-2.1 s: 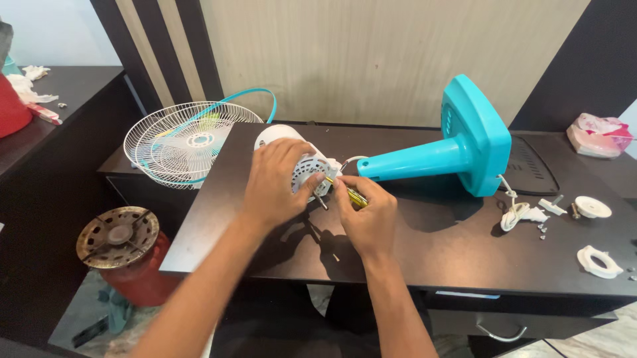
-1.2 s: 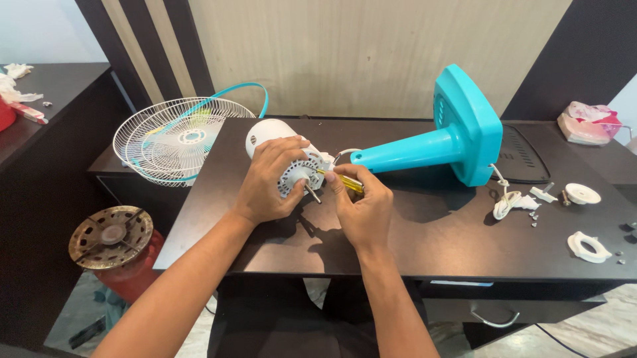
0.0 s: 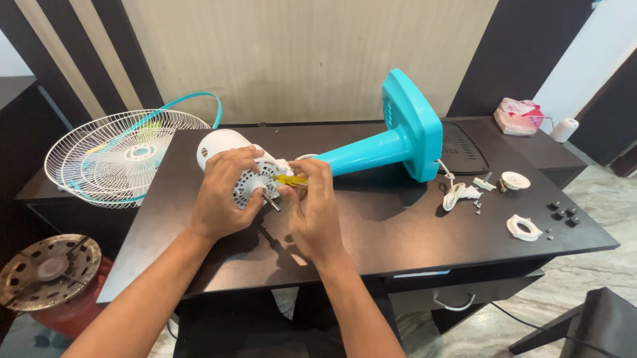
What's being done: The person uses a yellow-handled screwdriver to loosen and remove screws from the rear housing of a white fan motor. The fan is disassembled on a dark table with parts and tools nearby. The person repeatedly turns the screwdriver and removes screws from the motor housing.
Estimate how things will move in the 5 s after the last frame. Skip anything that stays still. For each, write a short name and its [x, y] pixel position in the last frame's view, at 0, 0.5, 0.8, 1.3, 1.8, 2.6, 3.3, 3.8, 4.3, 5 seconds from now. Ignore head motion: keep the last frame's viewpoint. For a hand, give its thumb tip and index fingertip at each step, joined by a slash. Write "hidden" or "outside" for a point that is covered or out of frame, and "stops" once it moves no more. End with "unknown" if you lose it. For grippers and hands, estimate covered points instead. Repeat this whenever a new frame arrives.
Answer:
yellow-handled screwdriver: [290, 180] [285, 183] [283, 181] [309, 172] [296, 181] stops
left hand: [259, 191]/[257, 168] [259, 192]/[265, 166] [259, 188]/[263, 164] [256, 180]/[265, 164] [253, 165]/[259, 156] [250, 181]/[256, 157] stops
right hand: [281, 186]/[292, 167] [282, 191]/[299, 180] [289, 186]/[289, 183] [311, 178]/[326, 175] [294, 180]/[297, 175] [287, 181]/[289, 172] [289, 184]/[291, 176] [291, 182]/[290, 174] [287, 185]/[290, 169] [288, 182]/[295, 172]

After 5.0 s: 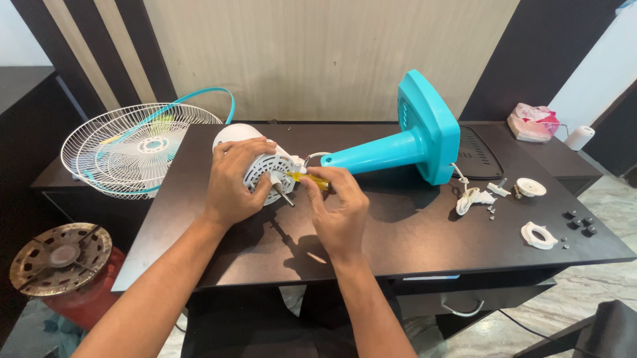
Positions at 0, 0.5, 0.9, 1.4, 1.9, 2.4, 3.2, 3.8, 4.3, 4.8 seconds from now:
yellow-handled screwdriver: [307, 179] [303, 179] [298, 180] [293, 178] [298, 179] [297, 179] [300, 176] stops
right hand: [303, 179]/[310, 169] [300, 187]/[310, 174] [298, 189]/[300, 177] [305, 186]/[295, 175] [301, 188]/[302, 171] [295, 189]/[302, 171] [306, 183]/[311, 172] stops

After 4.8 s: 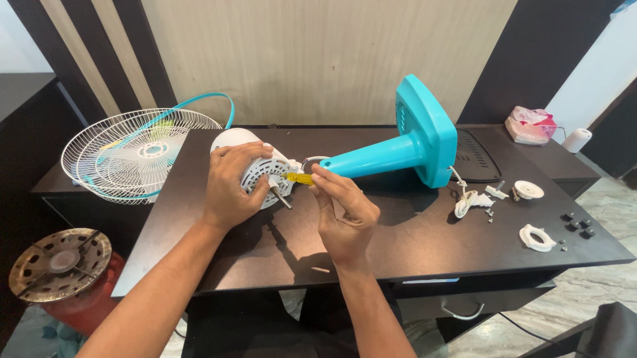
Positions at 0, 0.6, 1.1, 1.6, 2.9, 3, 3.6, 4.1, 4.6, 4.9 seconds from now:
yellow-handled screwdriver: [302, 178] [300, 182] [297, 182] [296, 183] [300, 183] [298, 181] [313, 186] [313, 189] [309, 184] [312, 181]
left hand: [265, 176]/[269, 157] [264, 177]/[268, 157] [265, 177]/[269, 157] [265, 178]/[269, 158] [267, 179]/[273, 161] [269, 181]/[277, 167] [270, 182]/[272, 173] [264, 181]/[274, 174] [261, 182]/[271, 168] [264, 183]/[271, 170]
right hand: [310, 185]/[311, 174] [306, 188]/[312, 175] [299, 194]/[302, 181] [297, 197]/[305, 181] [302, 192]/[307, 179] [305, 190]/[306, 179] [317, 185]/[324, 171] [316, 186]/[323, 172] [320, 182]/[330, 173] [325, 179]/[335, 174]

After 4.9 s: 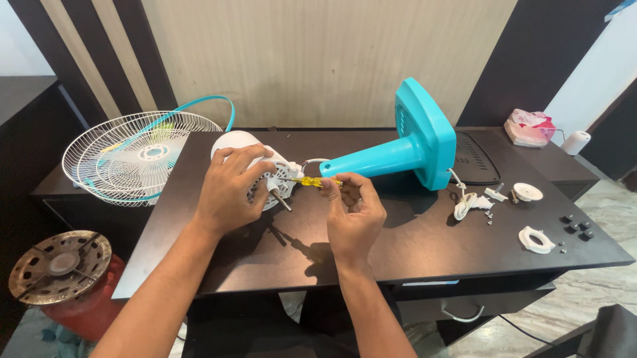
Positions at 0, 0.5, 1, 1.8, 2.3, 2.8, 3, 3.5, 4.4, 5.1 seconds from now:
yellow-handled screwdriver: [313, 182] [307, 182] [305, 184] [304, 185] [302, 184] [303, 185] [302, 185] [295, 188] [311, 189] [311, 188]
right hand: [325, 180]/[335, 175] [316, 184]/[325, 180] [314, 184]/[324, 183] [304, 192]/[315, 184] [306, 192]/[313, 184] [302, 192]/[312, 182] [302, 194]/[313, 179] [293, 200]/[301, 180] [315, 185]/[325, 174] [316, 185]/[325, 174]

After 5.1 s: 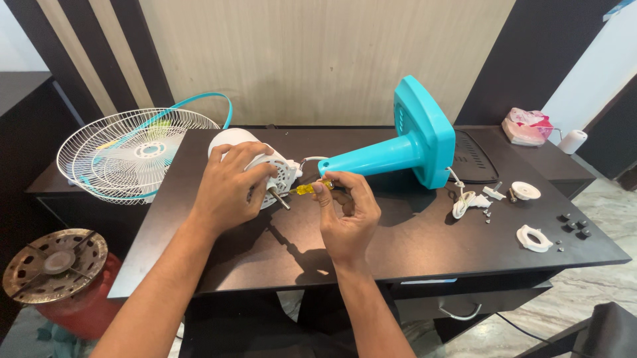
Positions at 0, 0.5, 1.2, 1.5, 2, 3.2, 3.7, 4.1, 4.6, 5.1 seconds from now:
right hand: [315, 185]/[324, 174] [325, 176]/[333, 178] [310, 181]/[312, 180] [307, 184]/[310, 181] [300, 190]/[302, 181] [316, 184]/[327, 167] [305, 187]/[311, 171] [300, 187]/[307, 172] [298, 188]/[305, 173] [288, 194]/[292, 177]

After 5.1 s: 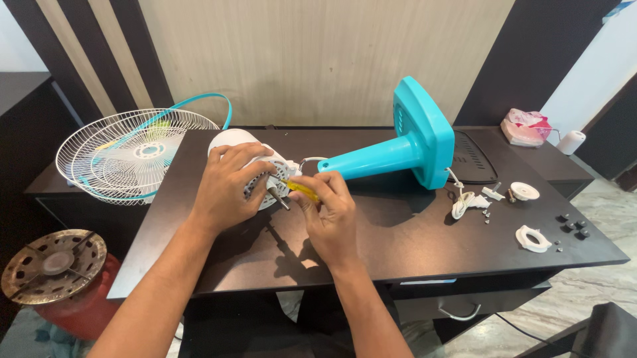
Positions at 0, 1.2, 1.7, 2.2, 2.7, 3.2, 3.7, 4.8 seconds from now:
yellow-handled screwdriver: [300, 189] [298, 184] [297, 184] [295, 187] [298, 183] [292, 183] [291, 183] [313, 186]
right hand: [287, 194]/[291, 177] [296, 192]/[302, 176] [298, 192]/[301, 177] [289, 197]/[294, 186] [300, 191]/[302, 175] [298, 192]/[295, 182] [291, 198]/[295, 179] [320, 184]/[321, 173]

